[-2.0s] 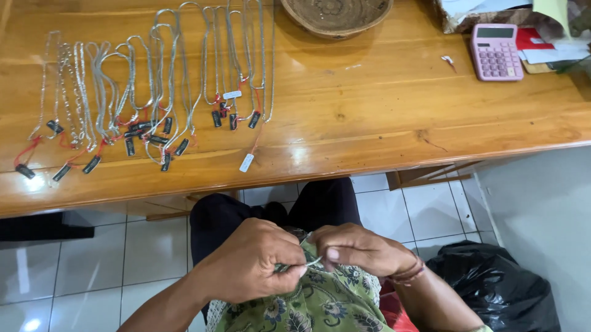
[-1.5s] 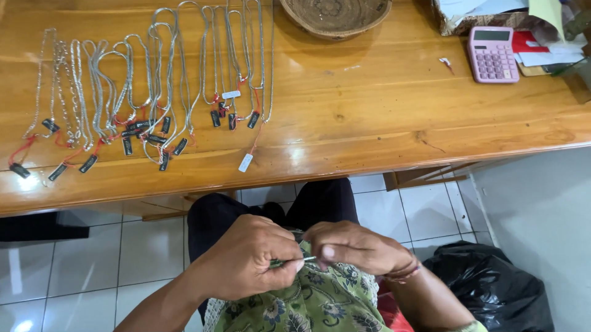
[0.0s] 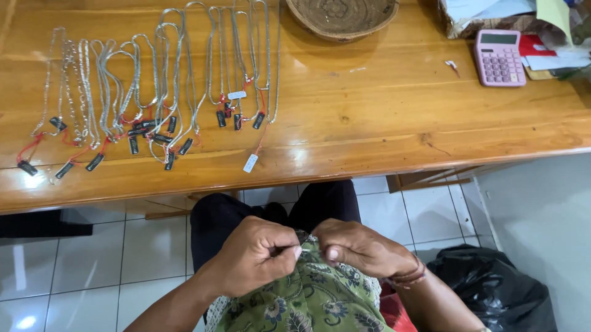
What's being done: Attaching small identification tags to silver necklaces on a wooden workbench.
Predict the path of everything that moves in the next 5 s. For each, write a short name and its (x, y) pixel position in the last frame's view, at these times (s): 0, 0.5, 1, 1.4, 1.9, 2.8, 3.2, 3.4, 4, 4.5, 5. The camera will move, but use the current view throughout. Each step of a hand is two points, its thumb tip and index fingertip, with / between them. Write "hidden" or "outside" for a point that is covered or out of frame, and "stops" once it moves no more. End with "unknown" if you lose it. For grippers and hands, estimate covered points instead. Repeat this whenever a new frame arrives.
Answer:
silver chain necklace: (306, 249) (307, 246) (307, 253) (311, 246) (316, 240) (301, 223) (307, 205) (312, 199) (306, 195) (303, 191) (305, 173)
small maroon polishing cloth: (323, 256) (322, 252) (314, 260) (318, 258) (329, 253) (317, 236) (325, 215) (329, 205) hidden hidden (327, 190)
left hand: (299, 248)/(273, 261) (297, 243)/(290, 259) (306, 252)/(288, 256) (316, 240)/(304, 248) (311, 238)/(294, 250) (293, 219)/(282, 231) (303, 202)/(271, 218) (304, 201)/(286, 215) (301, 181)/(298, 209) (285, 179)/(281, 202) (291, 162)/(295, 185)
right hand: (330, 254)/(335, 263) (332, 239)/(327, 258) (323, 252)/(314, 261) (329, 254)/(317, 265) (334, 247)/(329, 257) (319, 227)/(324, 243) (321, 207)/(326, 219) (334, 195)/(338, 214) (312, 191)/(318, 211) (322, 187)/(329, 209) (326, 177)/(327, 199)

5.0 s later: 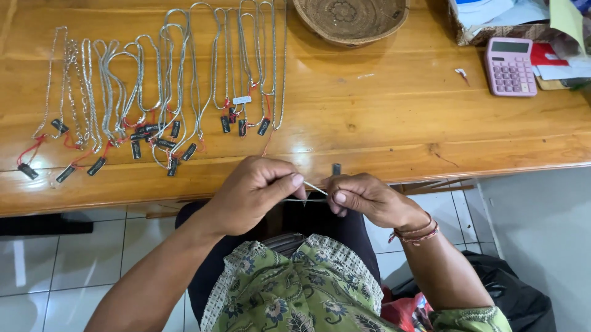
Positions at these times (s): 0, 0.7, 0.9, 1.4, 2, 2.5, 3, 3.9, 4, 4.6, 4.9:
silver chain necklace: (314, 188) (312, 189) (309, 194) (309, 159) (309, 173) (295, 161) (302, 177) (303, 187) (298, 187) (303, 186) (306, 186)
small maroon polishing cloth: (336, 205) (329, 163) (311, 178) (333, 152) (356, 112) (297, 172) (298, 161) (306, 168) (302, 171) (320, 157) (314, 193)
left hand: (300, 178)/(304, 201) (316, 123)/(301, 149) (324, 143)/(332, 154) (314, 131)/(327, 162) (308, 186)/(323, 173) (302, 185)/(309, 194) (302, 191)/(318, 183) (298, 203)/(309, 159) (293, 204)/(304, 157) (296, 207)/(304, 162) (299, 203)/(305, 164)
right hand: (335, 193)/(336, 214) (340, 140)/(320, 152) (308, 170)/(299, 174) (334, 147)/(324, 146) (359, 114)/(353, 109) (308, 167)/(301, 164) (309, 157)/(305, 156) (314, 164)/(313, 161) (305, 173)/(304, 170) (326, 154)/(318, 151) (315, 178)/(310, 182)

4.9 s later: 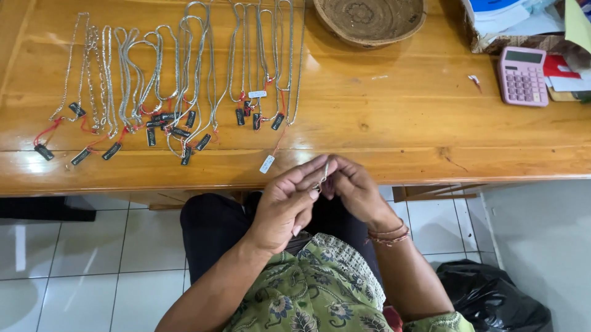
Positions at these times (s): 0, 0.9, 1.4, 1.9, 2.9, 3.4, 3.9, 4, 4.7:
silver chain necklace: (322, 179) (322, 182) (313, 182) (310, 176) (306, 175) (311, 185) (320, 196) (315, 201) (309, 209)
small maroon polishing cloth: (329, 187) (338, 136) (310, 171) (310, 169) (308, 167) (316, 174) (322, 163) (323, 182) (317, 212)
left hand: (316, 195)/(323, 157) (316, 186)/(333, 176) (317, 184)/(329, 195) (312, 182)/(327, 192) (310, 192)/(325, 161) (314, 205)/(333, 172) (316, 219)/(334, 176) (321, 215)/(336, 207) (302, 200)/(301, 223)
right hand: (331, 173)/(325, 176) (345, 133)/(339, 132) (317, 172)/(318, 163) (312, 171)/(313, 164) (316, 166)/(315, 160) (315, 183)/(317, 179) (330, 158)/(327, 157) (331, 172)/(326, 174) (321, 205)/(309, 210)

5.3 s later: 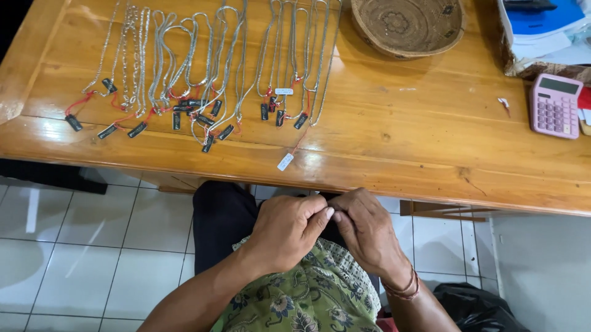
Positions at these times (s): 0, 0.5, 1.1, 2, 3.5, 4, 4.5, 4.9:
silver chain necklace: (328, 202) (329, 193) (309, 184) (314, 187) (329, 214) stops
small maroon polishing cloth: (337, 205) (339, 197) (325, 194) (331, 197) (339, 224) (336, 223) (337, 229) (340, 229)
left hand: (330, 210)/(308, 224) (318, 196)/(320, 210) (317, 187)/(318, 193) (324, 195)/(324, 195) (323, 209)/(298, 220) (330, 216)/(308, 225) (330, 210)/(300, 229) (324, 204)/(297, 230)
right hand: (336, 216)/(332, 209) (350, 201)/(338, 192) (334, 196)/(335, 194) (314, 205)/(327, 193) (341, 221)/(339, 236) (338, 220)/(336, 233) (340, 218)/(336, 236) (342, 223)/(340, 243)

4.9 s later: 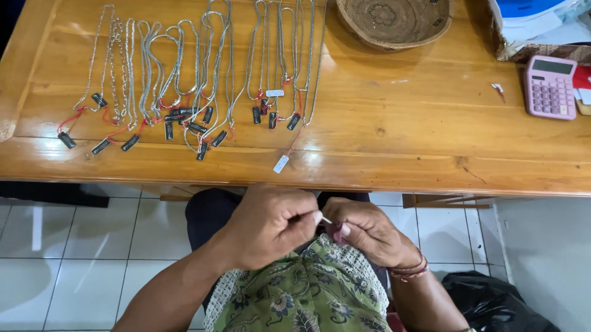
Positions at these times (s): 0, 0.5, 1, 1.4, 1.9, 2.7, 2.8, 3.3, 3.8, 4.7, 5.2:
silver chain necklace: (326, 219) (325, 208) (321, 202) (313, 214) (321, 201) (323, 215) (323, 216) (318, 208) (313, 206) (325, 204) (312, 212)
small maroon polishing cloth: (337, 231) (337, 219) (334, 223) (332, 212) (338, 219) (353, 226) (348, 225) (334, 225) (325, 220) (347, 220) (328, 224)
left hand: (318, 208)/(294, 236) (319, 198)/(296, 224) (312, 193)/(313, 208) (315, 191)/(325, 198) (308, 189)/(309, 202) (299, 213)/(304, 223) (304, 216)/(311, 229) (302, 199)/(286, 218) (301, 205)/(286, 222) (305, 196)/(303, 213) (306, 203)/(294, 225)
right hand: (339, 225)/(338, 245) (341, 210)/(331, 233) (337, 212)/(338, 234) (336, 202)/(338, 228) (341, 211)/(342, 234) (355, 215)/(354, 241) (351, 215)/(348, 239) (336, 213)/(336, 238) (328, 209)/(323, 232) (346, 208)/(356, 232) (330, 215)/(330, 239)

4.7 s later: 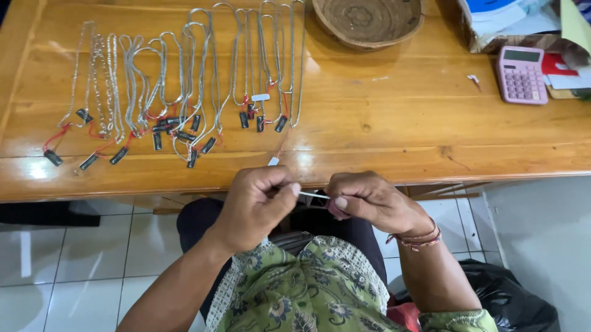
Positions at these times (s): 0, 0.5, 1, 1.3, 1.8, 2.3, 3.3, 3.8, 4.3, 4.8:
silver chain necklace: (314, 195) (302, 204) (303, 209) (304, 212) (299, 205) (301, 201) (295, 176) (285, 192) (284, 191) (248, 169)
small maroon polishing cloth: (336, 208) (319, 214) (310, 211) (319, 209) (312, 217) (319, 209) (324, 188) (299, 161) (299, 165) (266, 140)
left hand: (294, 189)/(294, 206) (295, 194)/(286, 217) (297, 192)/(299, 205) (301, 193)/(297, 205) (292, 196)/(290, 212) (287, 196)/(288, 216) (272, 171)/(289, 189) (300, 133)/(301, 167) (292, 168)/(276, 173) (279, 176)/(269, 163)
right hand: (334, 196)/(346, 220) (320, 204)/(322, 229) (307, 202)/(322, 223) (319, 197)/(328, 220) (306, 208)/(317, 230) (316, 199)/(330, 220) (327, 180)/(324, 201) (309, 144)/(290, 161) (292, 174)/(296, 174) (267, 155)/(261, 156)

